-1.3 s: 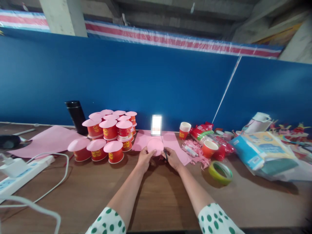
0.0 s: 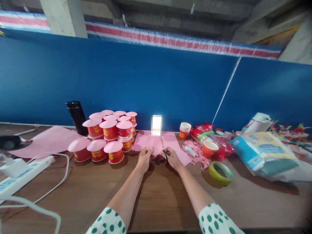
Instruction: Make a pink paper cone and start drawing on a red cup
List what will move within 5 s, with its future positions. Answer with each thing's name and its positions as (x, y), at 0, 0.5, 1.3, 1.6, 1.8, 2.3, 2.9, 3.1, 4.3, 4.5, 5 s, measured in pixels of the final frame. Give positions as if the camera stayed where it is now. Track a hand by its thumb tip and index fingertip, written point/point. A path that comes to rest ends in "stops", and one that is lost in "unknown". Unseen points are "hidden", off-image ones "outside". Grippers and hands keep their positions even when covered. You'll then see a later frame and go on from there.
right hand: (160, 153)/(165, 154) (160, 153)/(165, 154) (161, 152)/(165, 151) (160, 153)/(165, 152) (160, 153)/(165, 152) (160, 153)/(165, 152) (160, 153)/(165, 152) (160, 153)/(165, 151) (163, 150)/(162, 147) (162, 151)/(161, 149) (161, 151)/(160, 150)

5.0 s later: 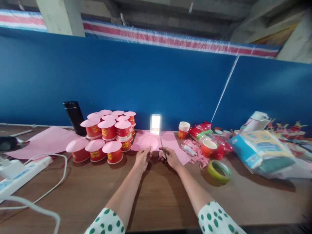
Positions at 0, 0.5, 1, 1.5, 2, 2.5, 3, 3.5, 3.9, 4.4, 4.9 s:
right hand: (160, 151)/(159, 149) (161, 151)/(159, 149) (161, 150)/(159, 149) (159, 156)/(157, 153) (158, 156)/(156, 153) (158, 156)/(156, 153) (158, 157)/(156, 153) (159, 154)/(157, 152) stops

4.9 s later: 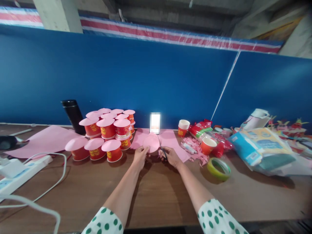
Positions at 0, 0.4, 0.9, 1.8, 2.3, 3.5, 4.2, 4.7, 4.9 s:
black-handled scissors: (162, 150) (162, 150) (162, 150) (162, 150) (162, 151) (162, 150) (162, 150) (166, 148) (168, 146)
left hand: (151, 145)/(149, 149) (151, 145)/(149, 149) (151, 145)/(149, 148) (151, 145)/(149, 147) (150, 144)/(149, 146) (151, 145)/(150, 149) (151, 145)/(150, 148) (149, 144)/(148, 148) (145, 143)/(143, 145)
right hand: (159, 150)/(158, 151) (159, 151)/(158, 150) (159, 151)/(158, 150) (159, 151)/(157, 150) (159, 152)/(157, 150) (159, 152)/(158, 152) (159, 152)/(158, 152) (162, 147)/(161, 145) (164, 146)/(164, 143)

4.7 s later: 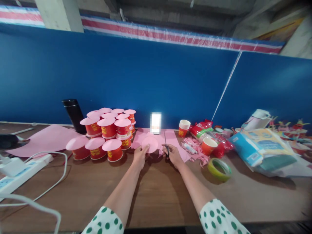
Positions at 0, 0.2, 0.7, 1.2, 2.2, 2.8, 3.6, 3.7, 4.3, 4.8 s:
pink paper circle: (150, 144) (146, 141) (142, 141) (150, 142) (146, 140) stops
black-handled scissors: (167, 148) (169, 146) (164, 144) (150, 151) stops
leftover pink paper sheet: (180, 150) (180, 150) (180, 150) (180, 150) (176, 150) (168, 138) stops
small pink paper scrap: (161, 153) (161, 153) (161, 153) (161, 153) (161, 153) (161, 153) (161, 153) (161, 153) (175, 159) (183, 156)
left hand: (150, 144)/(148, 147) (146, 143)/(144, 145) (142, 142)/(140, 143) (151, 143)/(152, 144) (147, 141)/(148, 143) stops
right hand: (163, 146)/(162, 145) (165, 146)/(165, 143) (164, 148)/(166, 142) (152, 154)/(153, 149) (179, 161)/(172, 157) (170, 137)/(168, 137) (170, 159)/(168, 154) (174, 160)/(172, 156) (172, 167)/(173, 154) (173, 173)/(172, 160)

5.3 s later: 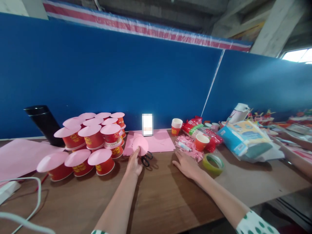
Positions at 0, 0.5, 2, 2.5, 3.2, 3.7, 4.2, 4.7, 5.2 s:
pink paper circle: (140, 146) (141, 146) (142, 146) (149, 147) (144, 150) stops
black-handled scissors: (146, 158) (146, 158) (147, 160) (150, 164) (159, 153) (162, 155) (160, 157) (159, 157) (159, 159)
left hand: (140, 147)/(141, 148) (140, 147)/(142, 148) (143, 146)/(145, 148) (148, 149)/(149, 153) (146, 149)/(143, 148) (148, 150)/(145, 149) (148, 150)/(146, 150) stops
right hand: (174, 161)/(175, 152) (175, 151)/(177, 148) (153, 153)/(150, 156) (148, 164)/(146, 158) (156, 157)/(157, 151) (158, 157)/(159, 153) (157, 160)/(154, 155) (156, 161)/(154, 157) (155, 162)/(154, 158)

